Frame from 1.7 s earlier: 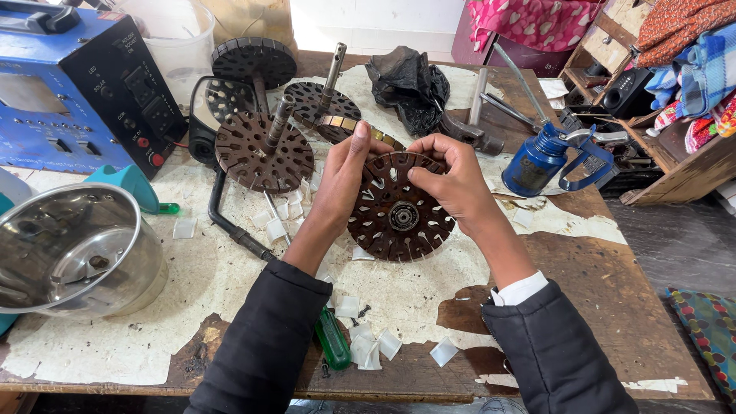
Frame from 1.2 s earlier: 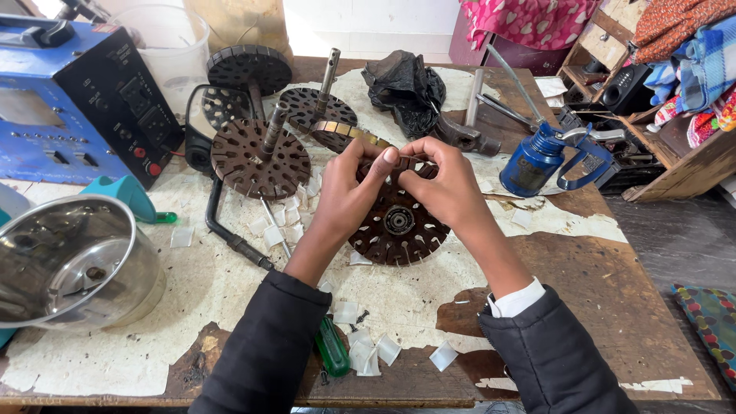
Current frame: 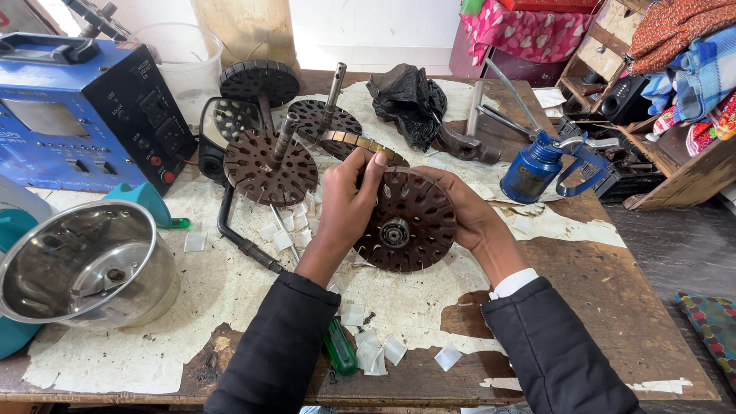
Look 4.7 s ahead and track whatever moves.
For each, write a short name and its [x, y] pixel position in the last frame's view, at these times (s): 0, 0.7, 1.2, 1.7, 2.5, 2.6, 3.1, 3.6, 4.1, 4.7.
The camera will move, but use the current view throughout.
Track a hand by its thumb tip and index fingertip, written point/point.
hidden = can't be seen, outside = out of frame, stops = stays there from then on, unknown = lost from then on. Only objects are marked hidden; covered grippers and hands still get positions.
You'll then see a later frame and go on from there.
left hand: [383, 154]/[375, 172] [387, 179]/[393, 170] [376, 168]/[391, 169] [370, 158]/[392, 172] [388, 172]/[392, 178] [393, 180]/[391, 181] [395, 186]/[390, 181] [391, 184]/[390, 185] [391, 185]/[397, 182] [386, 179]/[389, 182]
right hand: [424, 181]/[406, 173] [449, 148]/[426, 150] [399, 186]/[396, 158] [399, 187]/[404, 170] [396, 185]/[407, 170] [397, 187]/[399, 177] [411, 181]/[400, 173] [410, 176]/[399, 169] [411, 177]/[399, 167] [416, 174]/[418, 173]

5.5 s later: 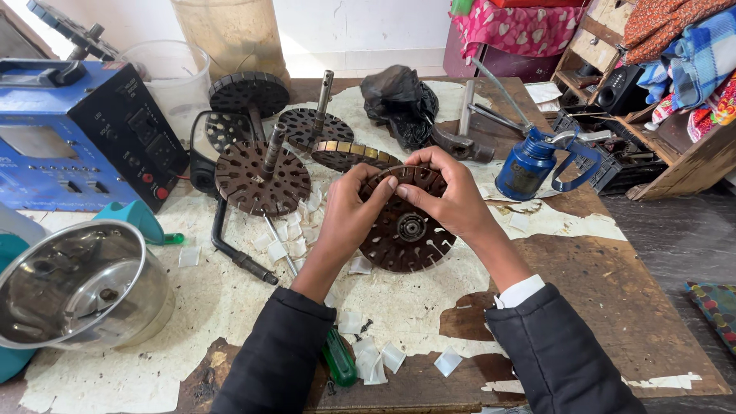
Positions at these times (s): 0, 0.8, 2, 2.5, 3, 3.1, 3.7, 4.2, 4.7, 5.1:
left hand: [393, 181]/[382, 183] [371, 173]/[382, 180] [383, 180]/[383, 172] [378, 173]/[382, 172] [381, 179]/[378, 177] [384, 186]/[380, 177] [382, 197]/[379, 176] [378, 184]/[378, 175] [375, 183]/[375, 177] [370, 184]/[373, 178]
right hand: [399, 190]/[407, 169] [393, 193]/[403, 165] [396, 189]/[407, 166] [399, 188]/[415, 173] [400, 187]/[407, 174] [403, 186]/[410, 173] [406, 183]/[400, 166] [438, 157]/[412, 170] [427, 167]/[409, 178] [423, 173]/[409, 178]

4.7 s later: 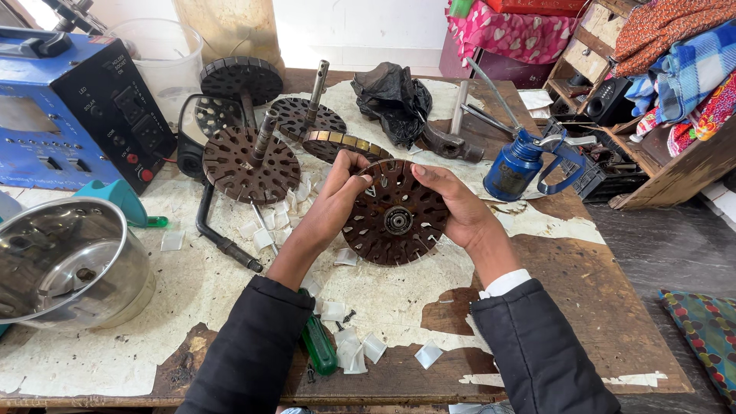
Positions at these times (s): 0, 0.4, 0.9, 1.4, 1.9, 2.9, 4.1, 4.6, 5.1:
left hand: [366, 178]/[367, 172] [361, 179]/[364, 173] [360, 178]/[370, 173] [358, 177]/[375, 180] [361, 177]/[367, 179] [362, 176]/[365, 174] [384, 182]/[376, 178] [365, 175]/[377, 181] [367, 175]/[370, 178]
right hand: [419, 165]/[400, 175] [414, 170]/[401, 175] [411, 169]/[397, 179] [409, 169]/[392, 179] [407, 170]/[390, 178] [402, 171]/[390, 182] [390, 179]/[397, 162] stops

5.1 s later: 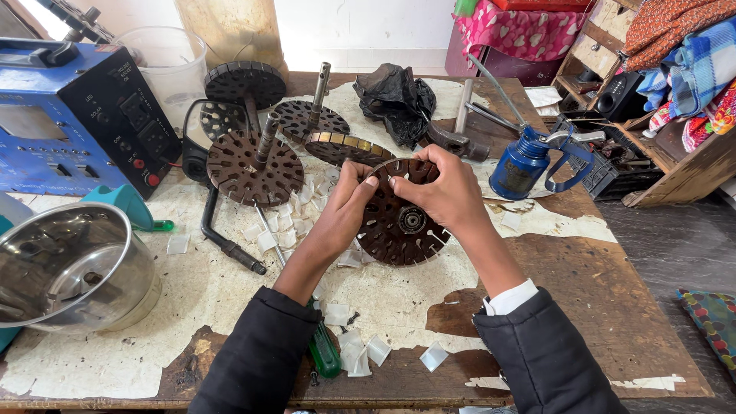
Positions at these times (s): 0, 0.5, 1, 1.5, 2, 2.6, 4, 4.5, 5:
brown slotted fan stator with bearing: [404, 213] [404, 213] [403, 211] [407, 211] [406, 211] [403, 211] [375, 189] stops
left hand: [372, 177]/[375, 180] [371, 179]/[377, 179] [375, 177]/[382, 178] [377, 181]/[385, 181] [366, 169]/[388, 180] [386, 185]/[384, 176] [329, 152]/[351, 155] [330, 151]/[354, 161] [331, 154]/[352, 153]
right hand: [393, 185]/[412, 172] [393, 187]/[406, 169] [395, 183]/[419, 172] [398, 183]/[403, 159] [401, 180]/[409, 149] [395, 180]/[398, 178] [364, 185]/[369, 156] [370, 189]/[368, 158] [382, 167]/[374, 157]

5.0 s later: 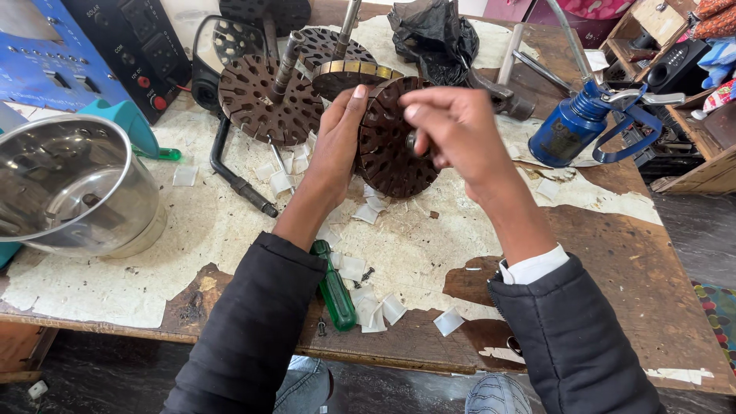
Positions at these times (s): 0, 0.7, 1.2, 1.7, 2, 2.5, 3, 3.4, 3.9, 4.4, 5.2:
left hand: [357, 90]/[379, 93] [364, 91]/[388, 116] [361, 91]/[386, 109] [363, 96]/[385, 115] [381, 112]/[396, 106] stops
right hand: [413, 110]/[404, 99] [388, 136]/[423, 76] [398, 143]/[422, 81] [404, 154]/[421, 83] [412, 152]/[431, 110] [407, 161]/[441, 126] [414, 159]/[428, 126] [409, 151]/[436, 138] [413, 161]/[436, 132] [419, 163]/[435, 135] [406, 169]/[443, 139]

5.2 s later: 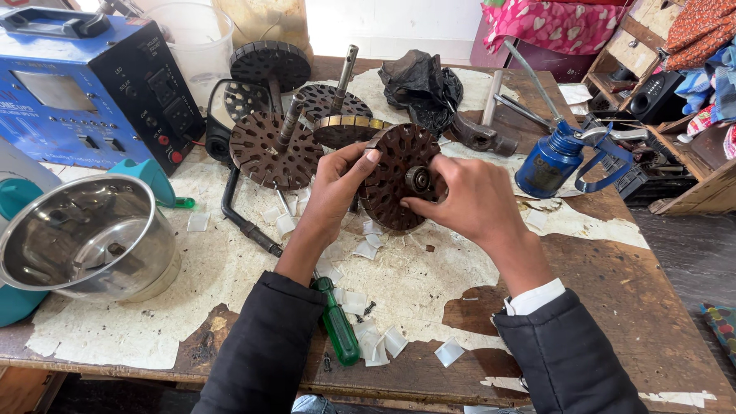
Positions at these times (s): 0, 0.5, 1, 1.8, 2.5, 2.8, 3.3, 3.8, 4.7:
right hand: [401, 207]/[434, 178] [397, 196]/[431, 174] [400, 200]/[439, 189] [407, 196]/[425, 165] [406, 190]/[428, 174] [404, 188]/[429, 174] [401, 185]/[434, 181] [401, 180]/[437, 188] [412, 195]/[422, 166]

